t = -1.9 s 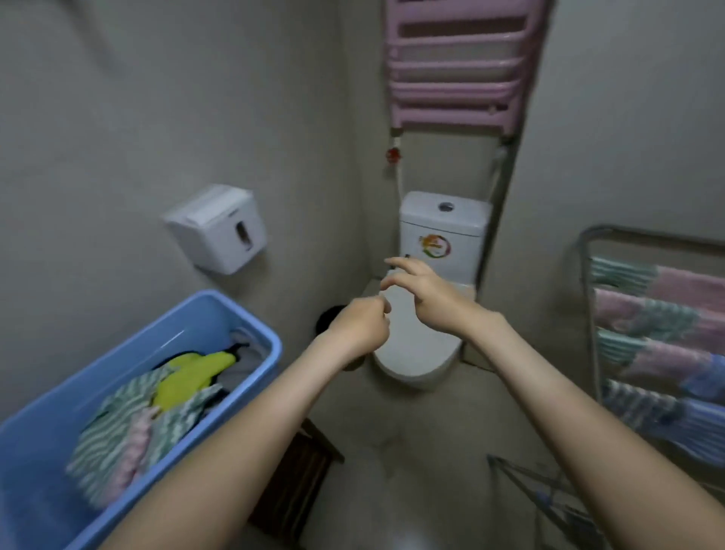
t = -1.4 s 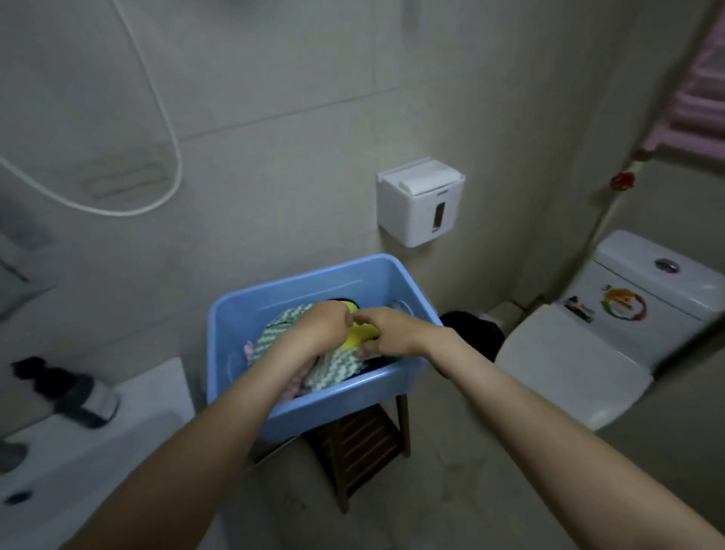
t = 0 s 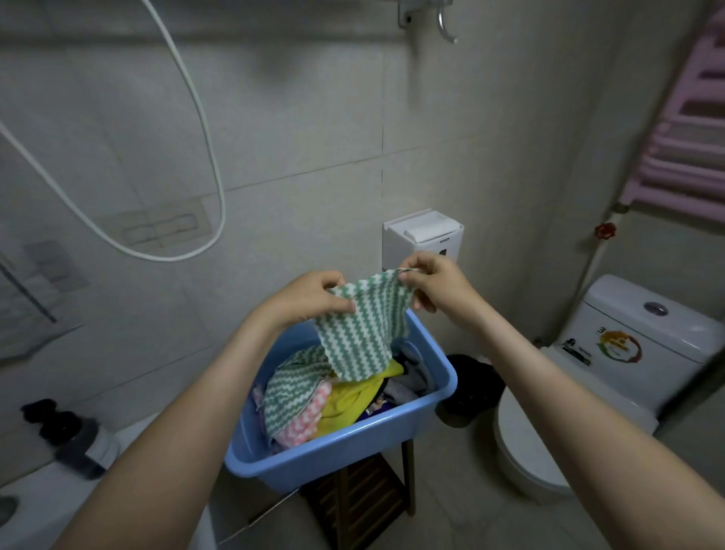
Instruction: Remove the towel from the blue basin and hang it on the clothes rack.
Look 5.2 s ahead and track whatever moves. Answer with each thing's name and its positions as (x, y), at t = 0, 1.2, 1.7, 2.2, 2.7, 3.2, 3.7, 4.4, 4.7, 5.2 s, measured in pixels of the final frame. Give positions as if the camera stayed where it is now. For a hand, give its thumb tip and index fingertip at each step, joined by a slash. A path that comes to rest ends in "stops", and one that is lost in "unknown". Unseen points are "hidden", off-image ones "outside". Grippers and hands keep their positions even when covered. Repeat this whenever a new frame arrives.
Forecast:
green zigzag towel: (362, 325) (696, 366) outside hidden outside outside outside hidden hidden hidden
left hand: (355, 307)/(339, 301) (654, 322)/(657, 329) outside unknown
right hand: (401, 275)/(401, 278) outside unknown

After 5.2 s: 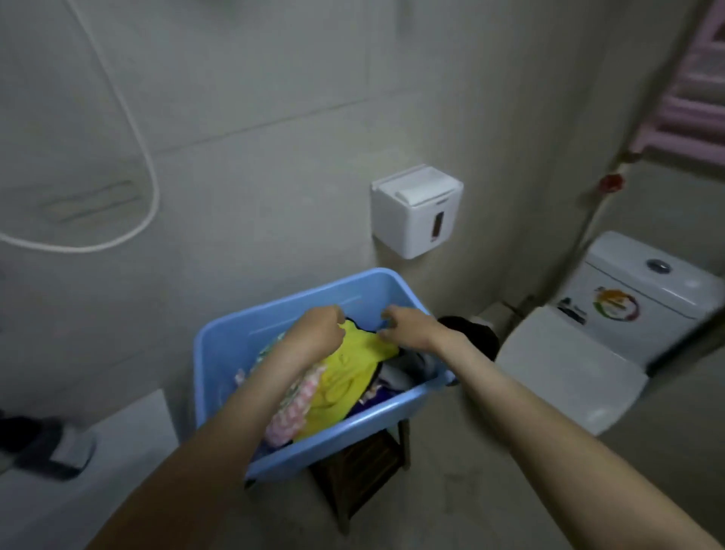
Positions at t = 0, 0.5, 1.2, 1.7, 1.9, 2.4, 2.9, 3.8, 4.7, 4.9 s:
green zigzag towel: (267, 352) (301, 360) (297, 335) (318, 317) (313, 318) (332, 284) (321, 295) outside outside outside
left hand: (338, 326)/(340, 320) (307, 362)/(293, 370) (291, 263)/(270, 274) (275, 271)/(284, 275) (270, 261)/(281, 269) (257, 248)/(259, 261) (332, 237)/(326, 232) outside/(717, 367) outside outside
right hand: (380, 332)/(384, 319) (355, 335)/(357, 335) (293, 282)/(309, 295) (319, 297)/(323, 299) (324, 289)/(330, 294) (339, 227)/(345, 238) (324, 261)/(321, 259) outside outside outside

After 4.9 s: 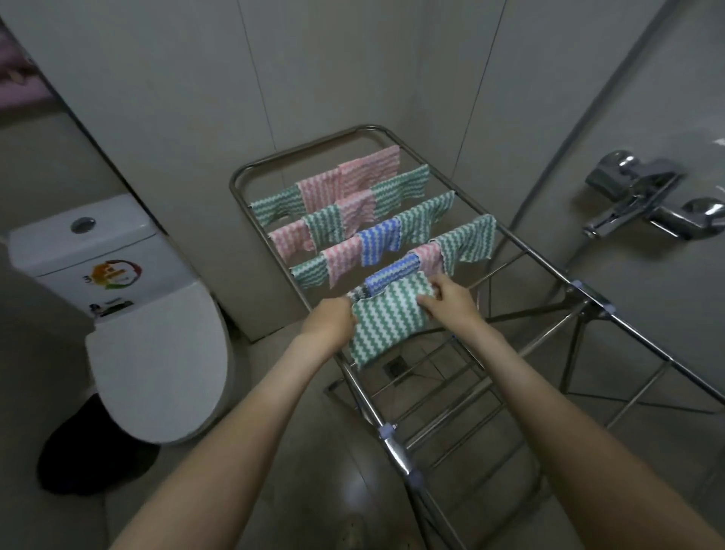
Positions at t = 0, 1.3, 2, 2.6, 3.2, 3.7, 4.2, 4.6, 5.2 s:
green zigzag towel: (389, 318) (386, 354) stops
green zigzag towel: hidden hidden hidden hidden hidden hidden hidden outside (329, 304)
left hand: (349, 314)/(346, 315) (320, 352)/(314, 345) outside outside unknown
right hand: (418, 296)/(425, 285) (347, 349)/(332, 312) outside outside unknown

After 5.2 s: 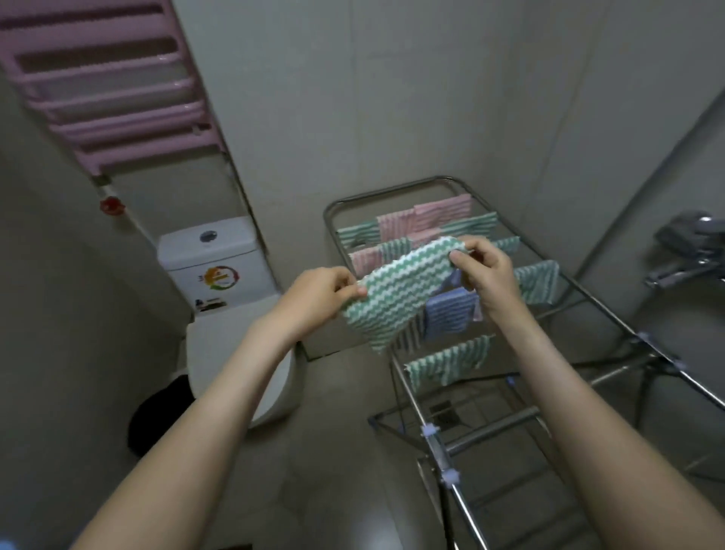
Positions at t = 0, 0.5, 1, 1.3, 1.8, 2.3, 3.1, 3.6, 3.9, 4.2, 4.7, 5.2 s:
green zigzag towel: (402, 289) (517, 324) (502, 326) (486, 326) (485, 354) (476, 358) stops
left hand: (370, 287)/(358, 294) (485, 316)/(458, 320) (478, 313)/(457, 312) (460, 313)/(449, 313) (480, 346)/(471, 349) (460, 335)/(451, 318) (36, 545)/(22, 541) outside outside outside outside outside
right hand: (448, 255)/(459, 259) (556, 292)/(565, 301) (541, 305)/(544, 312) (496, 325)/(525, 301) (498, 360)/(501, 349) (468, 348)/(467, 310) (94, 500)/(66, 470) outside outside outside outside outside

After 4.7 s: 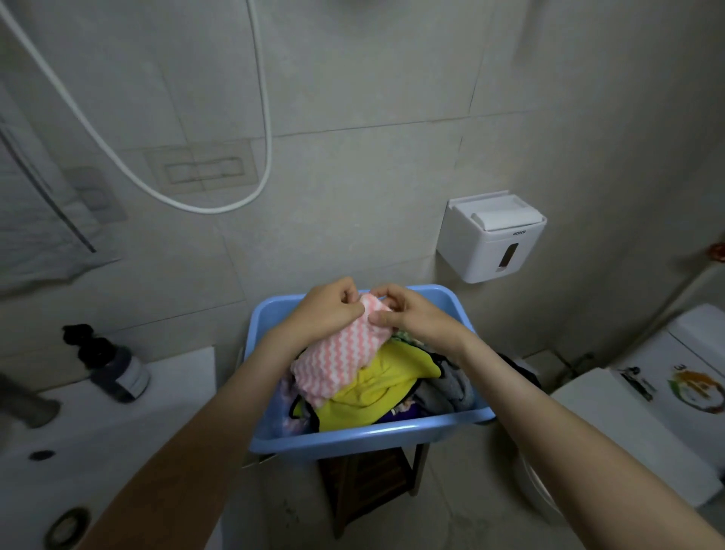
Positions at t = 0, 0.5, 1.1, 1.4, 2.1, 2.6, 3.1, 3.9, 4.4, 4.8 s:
pink zigzag towel: (343, 349) (370, 312) (466, 306) (605, 382) hidden hidden hidden hidden hidden hidden
left hand: (356, 305)/(351, 306) (365, 310)/(351, 305) (449, 278)/(423, 288) (615, 340)/(569, 338) outside unknown
right hand: (366, 316)/(365, 299) (386, 277)/(385, 256) (519, 298)/(517, 289) (683, 384)/(693, 355) unknown

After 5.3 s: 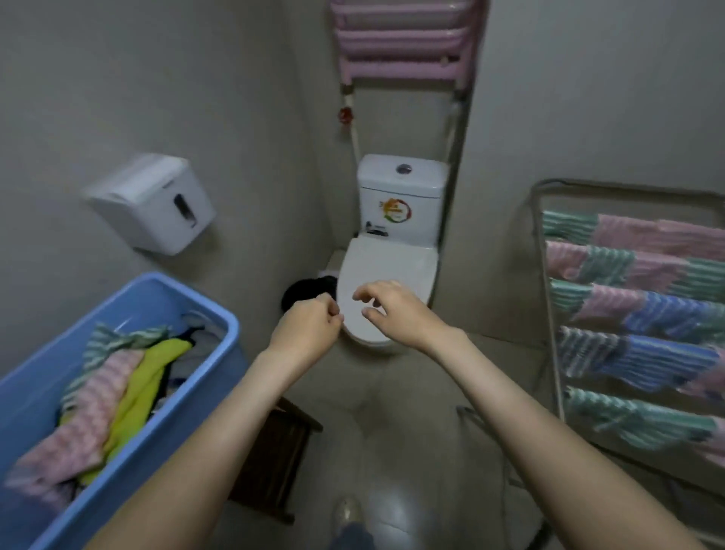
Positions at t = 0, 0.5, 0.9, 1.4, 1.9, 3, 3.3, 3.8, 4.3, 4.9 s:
pink zigzag towel: (82, 425) (82, 425) (80, 417) (62, 350) (52, 309) (536, 286) (724, 368) outside outside outside
left hand: (339, 310)/(334, 307) (116, 338)/(120, 336) (81, 398)/(84, 399) (53, 327)/(52, 326) (11, 298)/(11, 303) (496, 247)/(507, 261) (675, 316)/(664, 329) outside outside outside
right hand: (364, 306)/(354, 293) (140, 320)/(129, 310) (109, 371)/(116, 365) (73, 321)/(77, 312) (73, 269)/(91, 263) (629, 287)/(616, 272) outside outside outside outside

